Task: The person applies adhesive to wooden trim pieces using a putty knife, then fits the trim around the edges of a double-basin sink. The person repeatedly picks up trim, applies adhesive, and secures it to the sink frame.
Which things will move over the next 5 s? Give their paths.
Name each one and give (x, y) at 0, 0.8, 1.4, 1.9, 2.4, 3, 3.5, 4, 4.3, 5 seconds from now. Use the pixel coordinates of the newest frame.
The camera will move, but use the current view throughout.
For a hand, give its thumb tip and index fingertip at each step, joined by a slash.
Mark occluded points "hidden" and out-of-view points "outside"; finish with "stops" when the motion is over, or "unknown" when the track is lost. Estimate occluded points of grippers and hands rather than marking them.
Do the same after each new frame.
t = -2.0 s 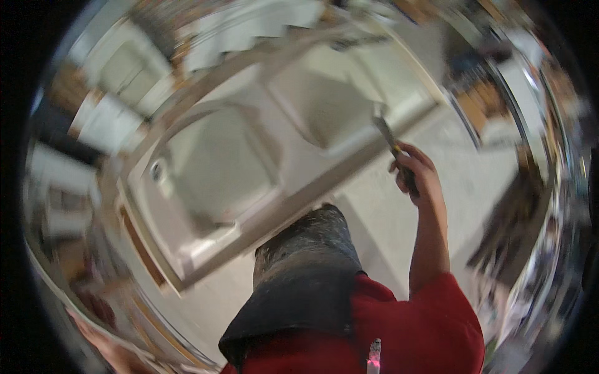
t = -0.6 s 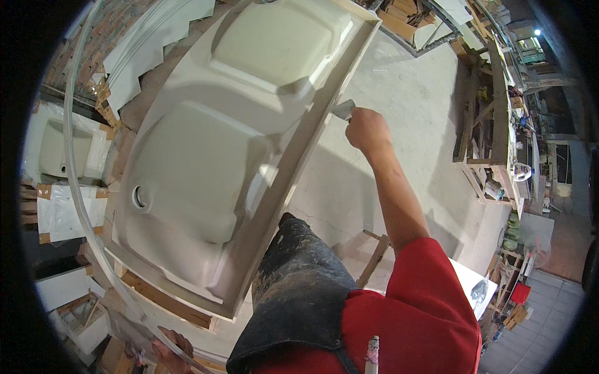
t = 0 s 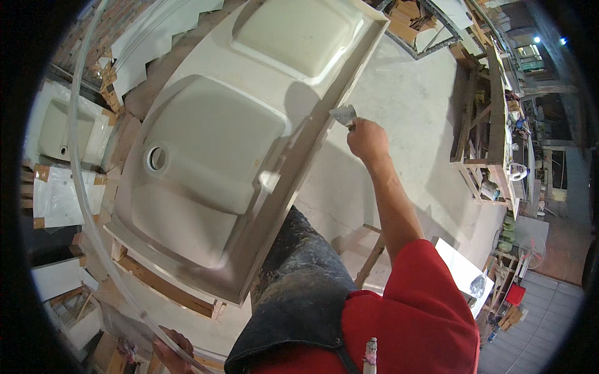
putty knife with black and yellow handle: (348, 120) (359, 88) (332, 128) (335, 166) (319, 156) (312, 199) (301, 220) (370, 197) (416, 172) (471, 142)
long white trim strip: (107, 262) (88, 250) (95, 252) (100, 266) (99, 278) (116, 286) (114, 290) (103, 227) (234, 86) (424, 50)
left hand: (148, 332)/(163, 332) (155, 345)/(169, 343) (150, 342)/(168, 344) (148, 341)/(163, 344) (146, 349)/(162, 351) (147, 346)/(166, 347) (147, 348)/(166, 350) (145, 321)/(168, 333) (216, 253)/(235, 276) (407, 63)/(413, 80)
right hand: (356, 131)/(355, 129) (364, 99)/(363, 96) (340, 143)/(341, 131) (341, 182)/(340, 170) (325, 173)/(325, 163) (318, 218)/(321, 201) (308, 241)/(308, 224) (369, 216)/(375, 201) (415, 186)/(414, 176) (471, 146)/(468, 146)

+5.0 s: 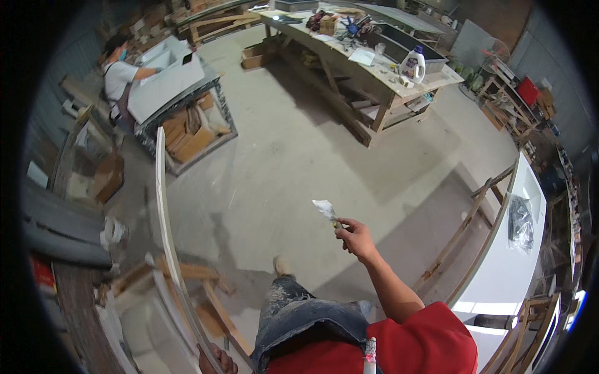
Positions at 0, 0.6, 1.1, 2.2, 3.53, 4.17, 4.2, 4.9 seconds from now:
putty knife with black and yellow handle: (333, 218) (365, 76) (364, 63) (266, 102) outside outside outside outside
long white trim strip: (180, 285) (209, 147) (245, 90) (163, 213) hidden hidden hidden hidden
left hand: (196, 344)/(214, 353) (203, 192)/(214, 200) (250, 101)/(259, 111) (193, 205)/(200, 227) unknown
right hand: (337, 231)/(337, 221) (366, 81)/(367, 78) (365, 65)/(366, 68) (271, 95)/(263, 104) outside outside outside outside

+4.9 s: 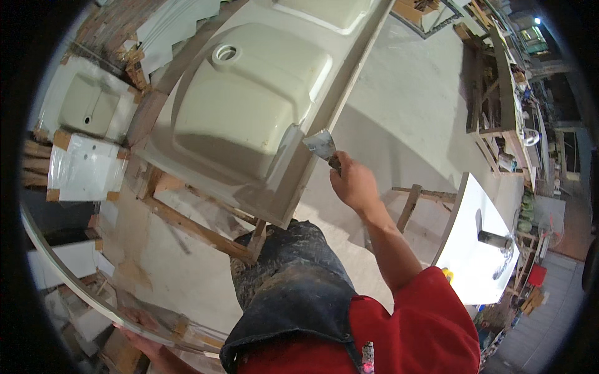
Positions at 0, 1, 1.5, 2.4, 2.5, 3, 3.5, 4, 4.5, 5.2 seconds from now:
putty knife with black and yellow handle: (328, 154) (328, 152) (318, 174) (304, 220) (304, 227) (318, 246) (335, 243) (412, 233) (457, 167) (483, 131)
long white trim strip: (105, 310) (82, 220) (83, 216) (80, 218) (81, 215) (83, 210) (93, 161) (200, 173) (324, 56) (443, 3)
left hand: (117, 320)/(126, 307) (95, 246)/(106, 254) (89, 240)/(103, 248) (82, 233)/(97, 247) (82, 230)/(97, 245) (85, 228)/(101, 240) (95, 221)/(111, 234) (181, 225)/(198, 236) (287, 89)/(285, 119) (439, 2)/(434, 13)
right hand: (335, 173)/(337, 159) (332, 171)/(335, 167) (321, 194)/(325, 182) (306, 238)/(310, 223) (307, 247)/(311, 231) (318, 263)/(323, 248) (332, 262)/(339, 248) (407, 245)/(412, 236) (455, 178)/(451, 176) (481, 130)/(479, 133)

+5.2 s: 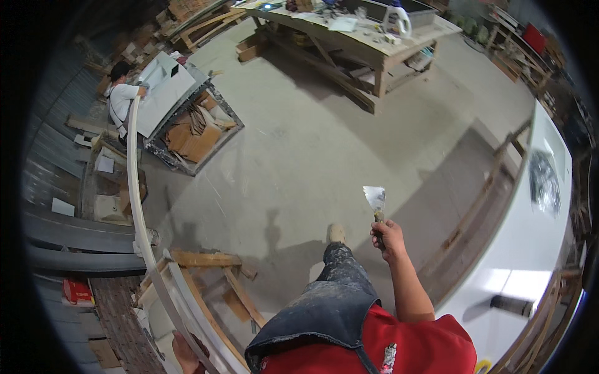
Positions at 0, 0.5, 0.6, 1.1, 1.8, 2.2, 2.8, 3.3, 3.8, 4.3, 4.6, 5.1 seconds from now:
putty knife with black and yellow handle: (377, 211) (345, 79) (347, 68) (354, 32) (363, 29) (360, 30) (359, 32) (299, 6) (295, 25) (314, 23) (324, 21) (330, 21)
long white trim strip: (161, 290) (116, 183) (119, 173) (171, 102) (225, 126) (237, 129) (253, 132) (267, 112) (272, 114) (280, 120) (282, 125) (288, 128)
left hand: (168, 330)/(188, 340) (129, 209)/(136, 214) (129, 182)/(132, 190) (131, 77)/(129, 94) (147, 112)/(143, 138) (166, 132)/(170, 153) (191, 145)/(193, 164) (192, 116)/(190, 131) (195, 121)/(194, 134) (196, 128)/(198, 140) (194, 131)/(197, 140) (192, 133)/(196, 142)
right hand: (374, 224)/(377, 225) (346, 85)/(348, 87) (347, 73)/(349, 75) (357, 33)/(356, 37) (366, 31)/(368, 29) (364, 32)/(365, 30) (363, 32)/(364, 33) outside/(300, 4) (300, 18)/(294, 23) (318, 16)/(311, 20) (328, 13)/(322, 18) (335, 15)/(329, 18)

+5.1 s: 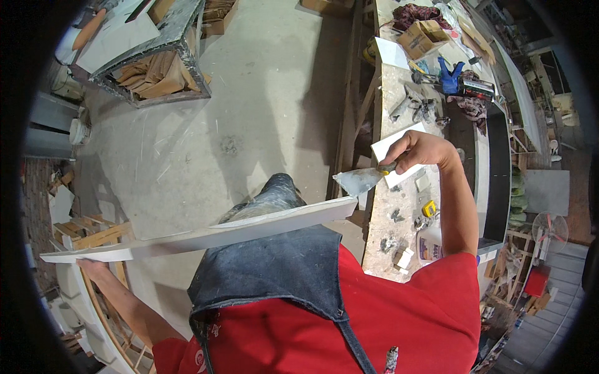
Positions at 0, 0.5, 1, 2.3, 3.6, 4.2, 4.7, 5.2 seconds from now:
putty knife with black and yellow handle: (376, 173) (327, 82) (73, 134) hidden (386, 92) hidden hidden hidden
long white trim strip: (183, 243) (124, 238) (97, 204) (88, 140) (54, 189) (71, 135) (78, 120) (82, 134)
left hand: (76, 255)/(83, 240) (80, 258)/(87, 242) (104, 216)/(112, 192) (118, 177)/(119, 171) (58, 206)/(74, 184) (101, 173)/(125, 165) (109, 169)/(136, 161) (111, 182)/(136, 163)
right hand: (399, 175)/(384, 162) (350, 93)/(335, 76) (79, 125)/(83, 134) unknown

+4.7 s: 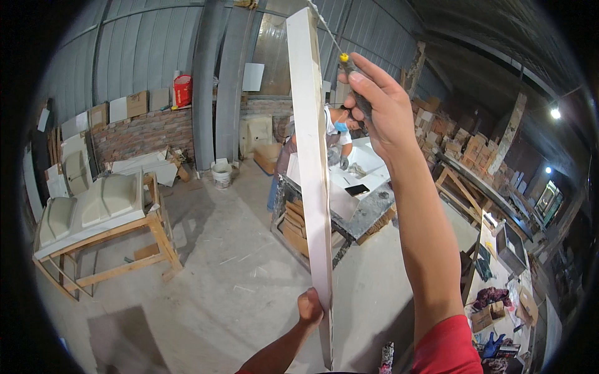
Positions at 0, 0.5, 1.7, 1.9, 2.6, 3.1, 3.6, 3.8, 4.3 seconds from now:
putty knife with black and yellow handle: (343, 56) (357, 127) (430, 329) outside hidden hidden hidden hidden hidden
long white trim strip: (318, 234) (313, 245) (257, 280) (260, 290) (240, 324) (168, 313) (134, 278) (119, 262) (80, 236)
left hand: (311, 287)/(322, 300) (308, 295)/(319, 300) (229, 257)/(254, 270) (212, 228)/(224, 236) (148, 274)/(147, 268) (134, 303)/(146, 299) (129, 270)/(141, 279) (116, 256)/(126, 265) (74, 244)/(71, 232)
right hand: (353, 77)/(351, 61) (370, 153)/(366, 132) (433, 339)/(427, 335) outside (376, 370)/(382, 361) (276, 340)/(266, 333) (180, 280)/(171, 273) (158, 258)/(153, 253) (117, 230)/(116, 226)

